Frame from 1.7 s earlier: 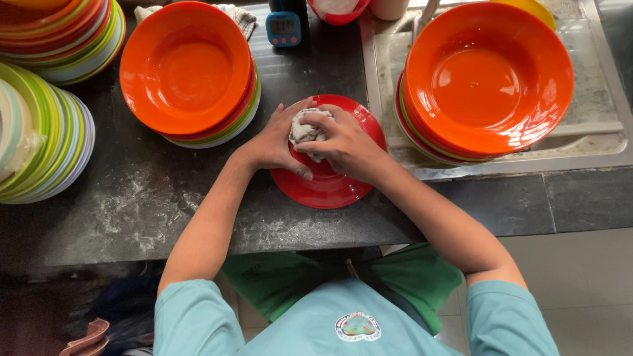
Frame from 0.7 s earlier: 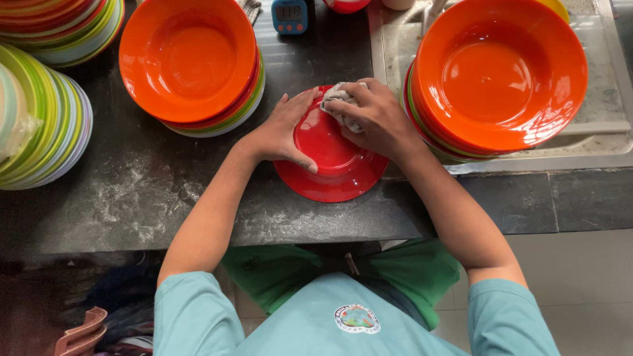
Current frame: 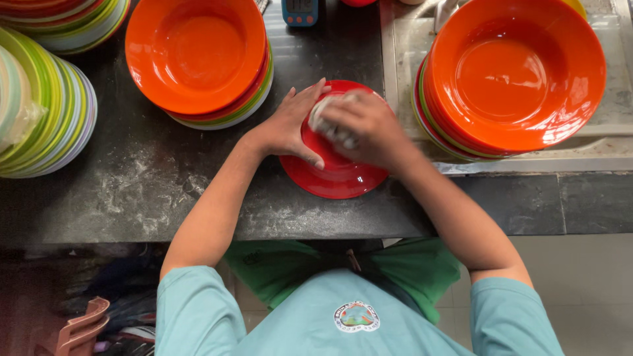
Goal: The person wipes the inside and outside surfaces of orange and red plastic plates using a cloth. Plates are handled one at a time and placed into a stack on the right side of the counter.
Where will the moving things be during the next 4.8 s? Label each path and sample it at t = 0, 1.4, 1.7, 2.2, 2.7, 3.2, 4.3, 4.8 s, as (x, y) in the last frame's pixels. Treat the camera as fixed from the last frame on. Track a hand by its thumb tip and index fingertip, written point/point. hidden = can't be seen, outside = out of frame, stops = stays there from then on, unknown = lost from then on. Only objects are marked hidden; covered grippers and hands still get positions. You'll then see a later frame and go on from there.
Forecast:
grey-white cloth: (331, 121) (347, 102) (352, 98) (350, 101) (348, 101) (336, 112) (319, 133) (328, 118)
left hand: (319, 170)/(320, 78) (320, 168)/(322, 83) (320, 168)/(327, 87) stops
right hand: (336, 142)/(323, 115) (342, 125)/(335, 94) (345, 123)/(336, 92) (340, 123)/(336, 90) (342, 123)/(336, 88) (335, 134)/(327, 101) (323, 156)/(309, 124) (327, 139)/(318, 106)

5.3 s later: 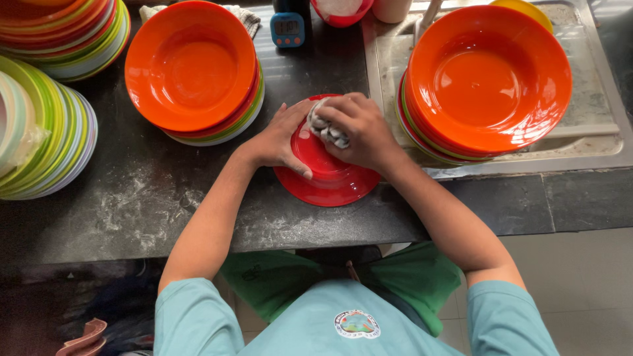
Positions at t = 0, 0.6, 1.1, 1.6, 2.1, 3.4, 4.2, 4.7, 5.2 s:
grey-white cloth: (327, 124) (314, 138) (308, 148) (310, 144) (311, 142) (310, 146) (315, 144) (317, 137) (328, 125)
right hand: (323, 145)/(315, 115) (320, 161)/(306, 132) (314, 170)/(299, 141) (316, 167)/(301, 136) (317, 163)/(303, 133) (317, 167)/(301, 139) (317, 182)/(306, 136) (316, 174)/(308, 128) (320, 153)/(318, 113)

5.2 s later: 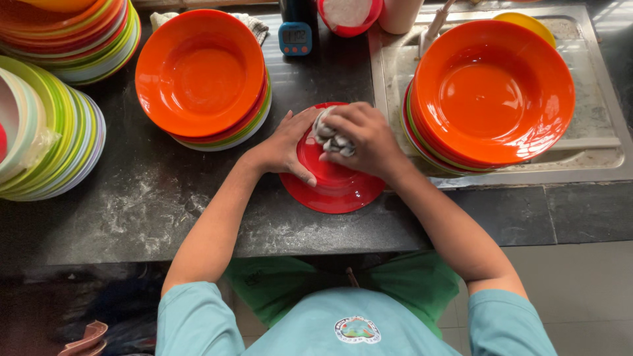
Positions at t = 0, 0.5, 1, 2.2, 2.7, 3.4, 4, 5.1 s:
red plastic plate: (334, 157) (333, 157) (333, 156) (335, 157) (336, 157) (334, 157) (321, 170) (330, 174)
grey-white cloth: (333, 133) (339, 128) (330, 138) (341, 122) (328, 136) (334, 128) (320, 147) (295, 196)
left hand: (312, 187)/(321, 111) (309, 188)/(321, 112) (310, 188)/(322, 111) (307, 189)/(321, 110) (309, 188)/(320, 110) (308, 188)/(313, 104) (319, 167)/(325, 124) (313, 212)/(271, 177)
right hand: (325, 160)/(324, 120) (330, 153)/(325, 122) (331, 161)/(320, 130) (334, 143)/(330, 114) (325, 161)/(315, 131) (335, 151)/(324, 111) (335, 193)/(328, 113) (335, 127)/(361, 117)

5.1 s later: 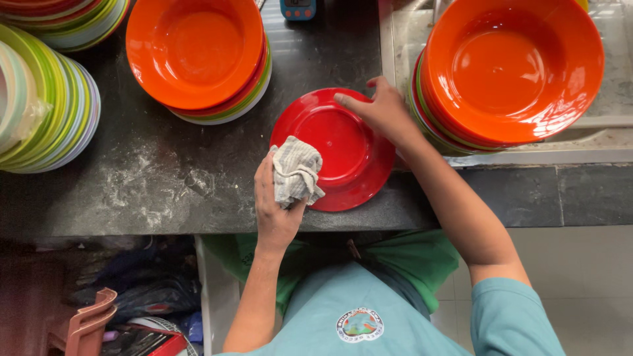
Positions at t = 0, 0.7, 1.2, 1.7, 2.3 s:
red plastic plate: (333, 149) (381, 109) (321, 129) (458, 92) (519, 56)
grey-white cloth: (297, 172) (346, 161) (322, 158) (300, 154) (300, 154)
left hand: (315, 191)/(271, 155) (362, 180)/(329, 138) (269, 140)/(272, 110) (380, 91)/(369, 38) (459, 62)/outside
right hand: (340, 99)/(368, 87) (411, 165)/(401, 144) (354, 188)/(332, 179) (541, 143)/(562, 81) (558, 99)/(617, 63)

